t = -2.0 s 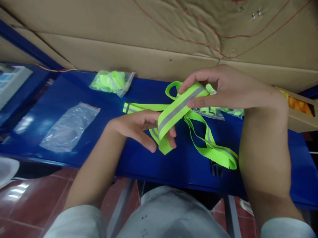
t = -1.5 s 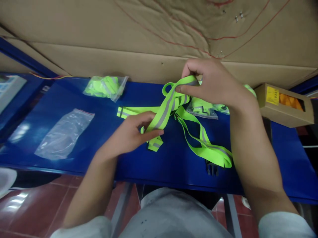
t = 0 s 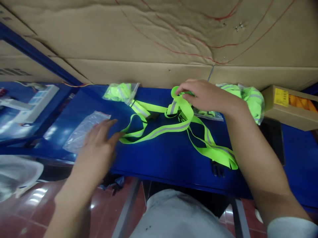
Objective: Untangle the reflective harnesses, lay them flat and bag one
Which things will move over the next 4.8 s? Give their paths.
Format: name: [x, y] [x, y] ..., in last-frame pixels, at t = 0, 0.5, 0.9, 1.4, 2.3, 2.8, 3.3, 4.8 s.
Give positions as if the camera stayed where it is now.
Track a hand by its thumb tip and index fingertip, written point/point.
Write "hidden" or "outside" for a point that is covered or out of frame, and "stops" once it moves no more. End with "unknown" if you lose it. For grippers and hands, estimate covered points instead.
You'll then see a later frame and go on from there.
neon green reflective harness: [179, 119] [178, 117] [174, 116] [176, 110] [176, 92] [181, 98] [190, 99] [163, 103]
left hand: [120, 142]/[131, 136] [148, 147]/[149, 147] [116, 145]/[110, 147] [160, 133]/[145, 102] [166, 48]/[160, 50] unknown
right hand: [183, 96]/[175, 98] [185, 100]/[185, 96] [183, 107]/[180, 100] [176, 89]/[172, 78] [178, 78]/[179, 46] [191, 65]/[189, 67] [213, 49]/[209, 44] [197, 117]/[189, 105]

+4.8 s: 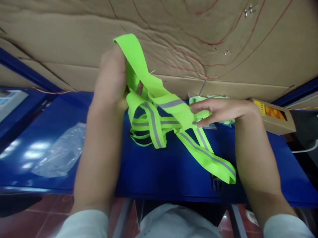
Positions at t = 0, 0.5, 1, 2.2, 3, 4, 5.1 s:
neon green reflective harness: [164, 116] [168, 118] [185, 120] [169, 118] [173, 121] [178, 119] [171, 110]
left hand: [133, 48]/[129, 57] [155, 45]/[162, 62] [156, 104]/[162, 88] [143, 78]/[147, 68] [162, 103]/[167, 82] [161, 98]/[157, 95] [160, 88]/[157, 13]
right hand: [197, 128]/[188, 117] [165, 112]/[167, 109] [183, 84]/[185, 78] [179, 105]/[174, 102] [182, 102]/[178, 99] [202, 85]/[190, 82] [181, 90]/[169, 104]

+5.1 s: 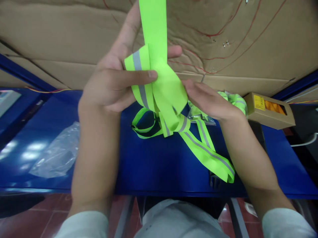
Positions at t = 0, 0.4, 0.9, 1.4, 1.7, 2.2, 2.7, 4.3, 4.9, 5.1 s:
neon green reflective harness: [169, 106] [181, 110] [183, 110] [181, 118] [189, 111] [190, 110] [183, 120] [140, 100] [176, 105] [173, 103]
left hand: [157, 83]/outside [161, 76]/[158, 43] [161, 67]/[152, 70] [172, 68]/[180, 57] [171, 92]/[172, 86] [160, 104]/[161, 94] [180, 105]/[189, 80] unknown
right hand: [178, 84]/[167, 100] [195, 84]/[191, 83] [209, 60]/[207, 72] [190, 81]/[183, 94] [233, 36]/[217, 50] [253, 29]/[237, 53] [189, 82]/[182, 81] unknown

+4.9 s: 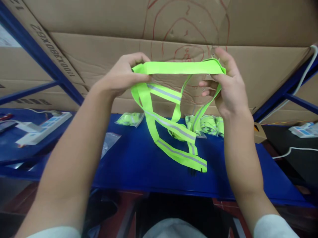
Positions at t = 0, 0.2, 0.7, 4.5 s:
neon green reflective harness: [174, 116] [173, 116] [176, 118] [158, 126]
left hand: [157, 82]/[150, 70] [154, 73]/[150, 69] [160, 91]/[159, 87] [175, 66]/[173, 68]
right hand: [204, 73]/[207, 60] [198, 82]/[199, 74] [202, 87]/[201, 85] unknown

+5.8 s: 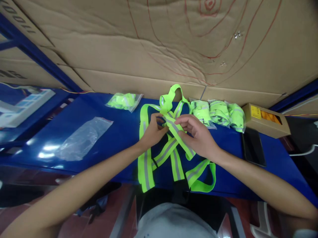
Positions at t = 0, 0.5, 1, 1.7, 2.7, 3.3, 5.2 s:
neon green reflective harness: [174, 139] [177, 138] [177, 137] [180, 141] [176, 144] [161, 148] [158, 145]
left hand: [169, 126]/[163, 118] [172, 135]/[175, 131] [164, 158]/[165, 145] [171, 168]/[175, 163] [144, 138]/[144, 135] [126, 144]/[117, 136] [131, 98]/[133, 102]
right hand: [179, 133]/[175, 127] [202, 115]/[203, 107] [200, 126]/[197, 119] [203, 127]/[199, 123] [168, 119]/[169, 114] [163, 112]/[167, 105] [173, 105]/[172, 97]

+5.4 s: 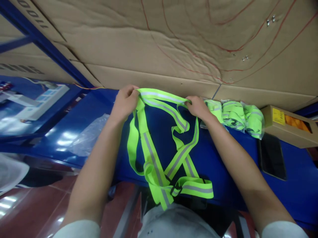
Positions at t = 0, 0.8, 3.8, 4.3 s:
neon green reflective harness: [164, 144] [167, 134] [175, 113] [177, 120]
left hand: [137, 92]/[142, 94] [141, 92]/[139, 82] [167, 58]/[168, 60] [171, 99]/[170, 90]
right hand: [186, 103]/[182, 104] [208, 89]/[207, 87] unknown

